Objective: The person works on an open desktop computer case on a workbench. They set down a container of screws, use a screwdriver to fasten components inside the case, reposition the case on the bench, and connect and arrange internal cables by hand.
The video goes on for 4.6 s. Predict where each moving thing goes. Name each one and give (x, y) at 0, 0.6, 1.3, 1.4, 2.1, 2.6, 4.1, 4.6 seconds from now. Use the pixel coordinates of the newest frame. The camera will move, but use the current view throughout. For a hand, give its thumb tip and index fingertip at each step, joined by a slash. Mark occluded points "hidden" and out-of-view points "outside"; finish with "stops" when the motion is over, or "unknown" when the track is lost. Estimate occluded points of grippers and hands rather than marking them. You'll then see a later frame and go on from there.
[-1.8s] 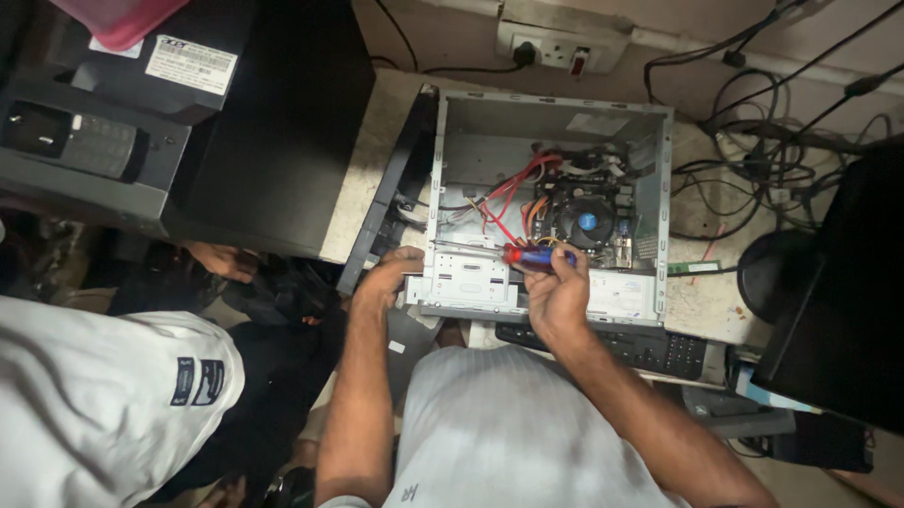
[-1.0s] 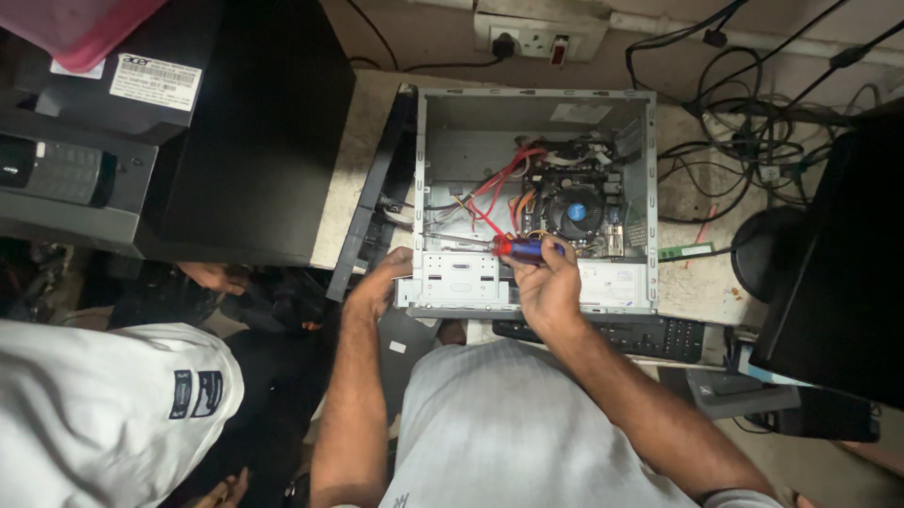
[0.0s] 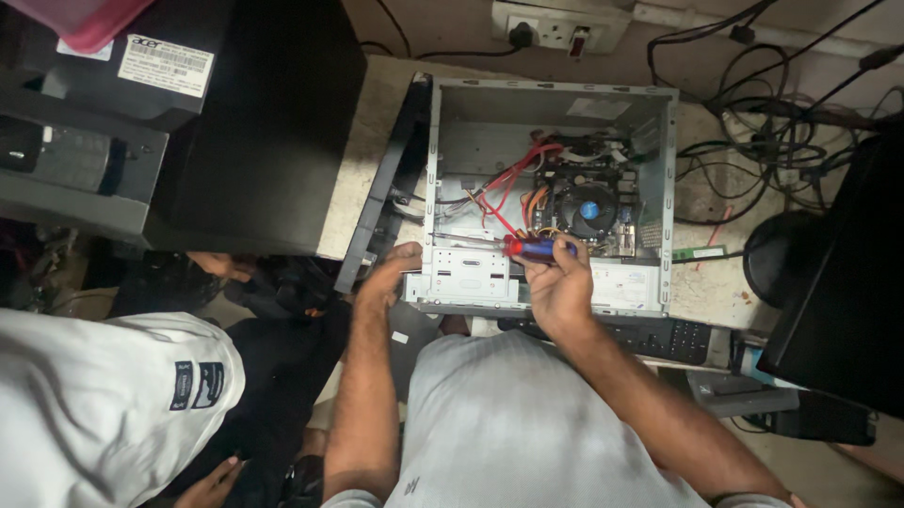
left hand: (429, 258)/(431, 258) (430, 255)/(431, 257) (429, 256)/(436, 256) (429, 257)/(438, 253) (428, 264)/(433, 235) (427, 264)/(430, 229) (425, 267)/(431, 235) (427, 266)/(433, 236)
right hand: (560, 242)/(561, 236) (561, 238)/(559, 234) (562, 244)/(560, 237) (562, 242)/(561, 237) (567, 248)/(568, 240) (565, 248)/(565, 241) (572, 259)/(579, 247) (576, 257)/(582, 246)

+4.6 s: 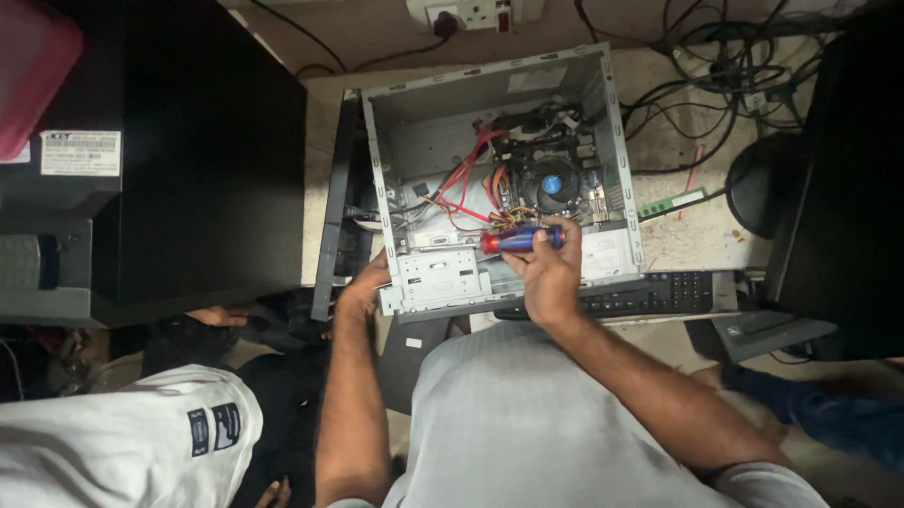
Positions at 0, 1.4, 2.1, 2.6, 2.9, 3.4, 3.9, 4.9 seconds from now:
screwdriver with blue and red handle: (492, 243) (480, 237) (485, 239) (486, 232) (486, 232) (527, 218) (507, 227) (495, 243)
right hand: (539, 232)/(544, 219) (531, 227)/(532, 216) (535, 221)/(535, 211) (536, 221)/(536, 212) (537, 221)/(538, 211) (582, 218)/(581, 207) (564, 223)/(563, 210) (545, 225)/(546, 212)

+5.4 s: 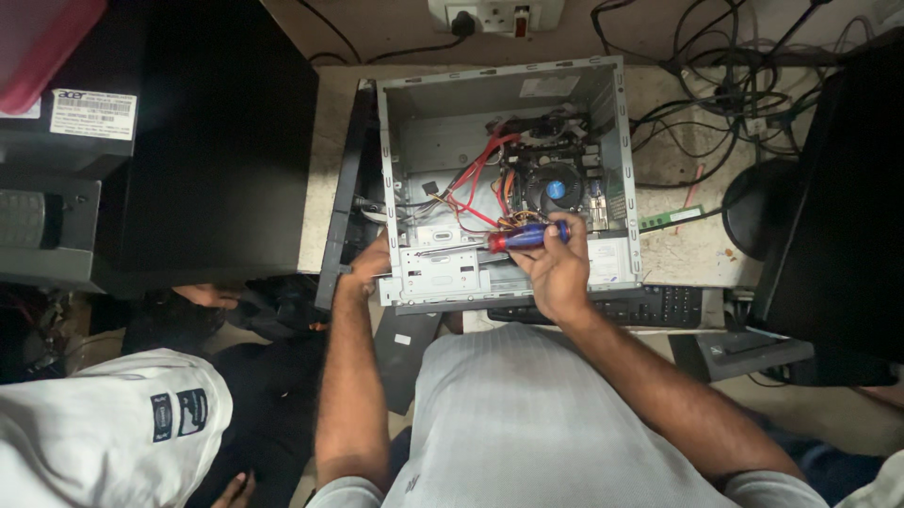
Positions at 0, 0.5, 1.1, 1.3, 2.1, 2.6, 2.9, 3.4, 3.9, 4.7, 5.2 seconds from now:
screwdriver with blue and red handle: (499, 243) (498, 241) (492, 241) (487, 239) (493, 229) (502, 226) (525, 218) (575, 218) (493, 227) stops
left hand: (410, 255)/(412, 222) (410, 259)/(413, 222) (400, 253)/(403, 232) (396, 254)/(400, 237) (394, 256)/(404, 244) (395, 255)/(409, 256) (400, 260)/(412, 260) (399, 261)/(416, 261) (403, 258)/(417, 254) stops
right hand: (551, 228)/(551, 216) (551, 229)/(552, 218) (541, 227)/(542, 217) (539, 225)/(538, 216) (547, 221)/(547, 209) (555, 218)/(560, 205) (585, 216)/(587, 202) (637, 220)/(633, 211) (550, 221)/(551, 209) stops

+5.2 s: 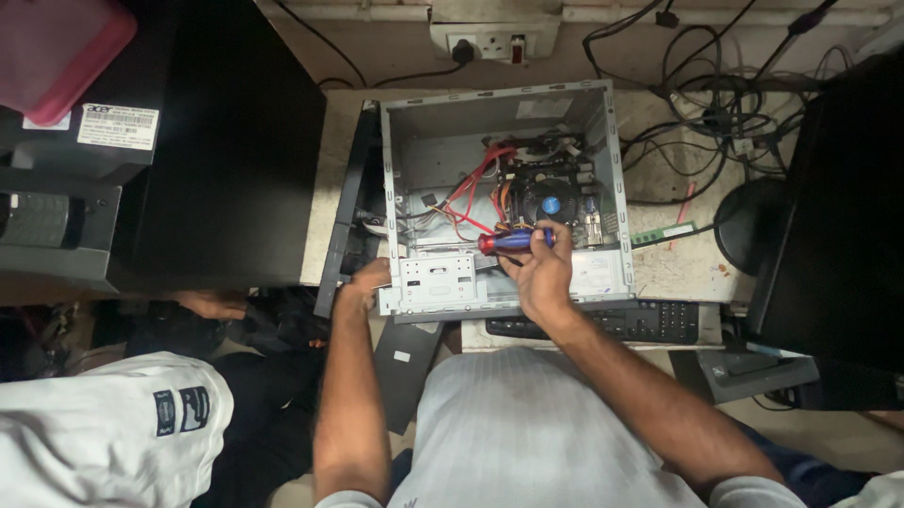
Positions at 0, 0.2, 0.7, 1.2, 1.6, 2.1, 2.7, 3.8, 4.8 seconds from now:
left hand: (412, 268)/(421, 266) (406, 267)/(417, 261) (395, 266)/(406, 251) (385, 264)/(397, 263) (399, 275)/(401, 260) (400, 274)/(400, 259) (400, 274)/(403, 263) (399, 274)/(404, 261) (399, 275)/(404, 269)

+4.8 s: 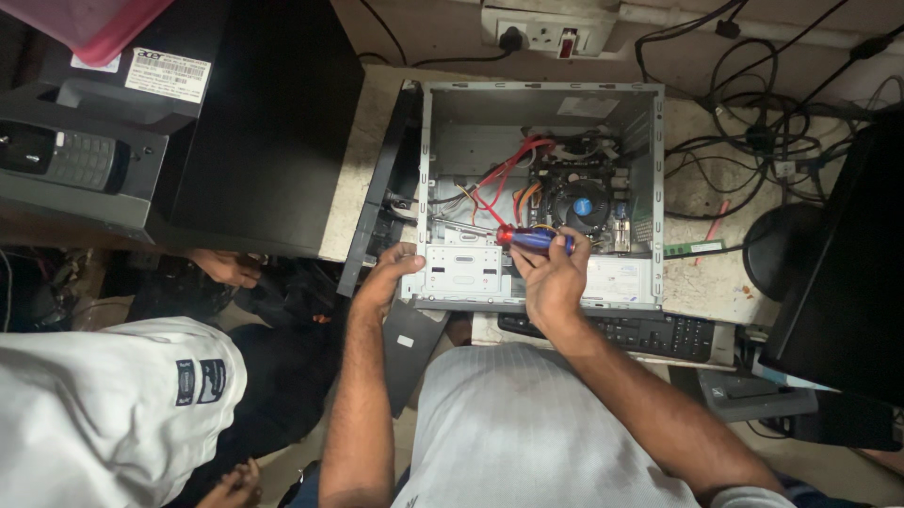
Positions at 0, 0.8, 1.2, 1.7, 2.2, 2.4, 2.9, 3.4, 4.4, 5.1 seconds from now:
screwdriver with blue and red handle: (507, 234) (513, 239) (513, 237) (513, 238) (512, 238) (512, 240) (511, 240) (513, 239) (512, 238) (547, 234)
right hand: (562, 236)/(560, 228) (567, 242)/(568, 232) (567, 241)/(568, 232) (567, 240)/(567, 231) (565, 240)/(564, 231) (566, 239)/(563, 231) (565, 239)/(563, 231) (567, 239)/(566, 231) (567, 239)/(565, 231) (607, 240)/(613, 226)

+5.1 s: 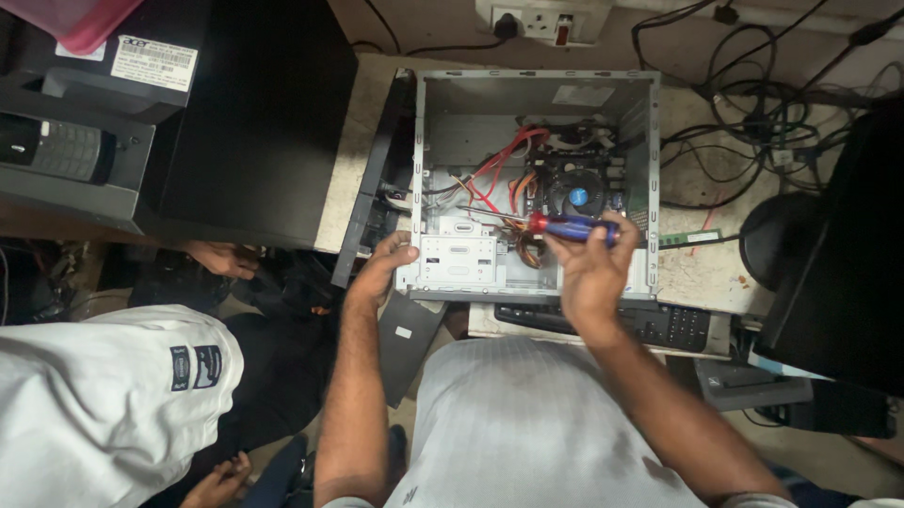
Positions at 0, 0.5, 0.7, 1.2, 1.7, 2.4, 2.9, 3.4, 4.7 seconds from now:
screwdriver with blue and red handle: (540, 223) (561, 248) (558, 251) (549, 256) (512, 247) (493, 225) (496, 220) (491, 226) (491, 228)
right hand: (599, 228)/(605, 215) (612, 262)/(629, 240) (606, 266)/(621, 242) (589, 272)/(600, 248) (523, 265)/(519, 233) (485, 243)/(469, 203) (490, 234)/(472, 195) (480, 240)/(467, 200) (480, 251)/(462, 211)

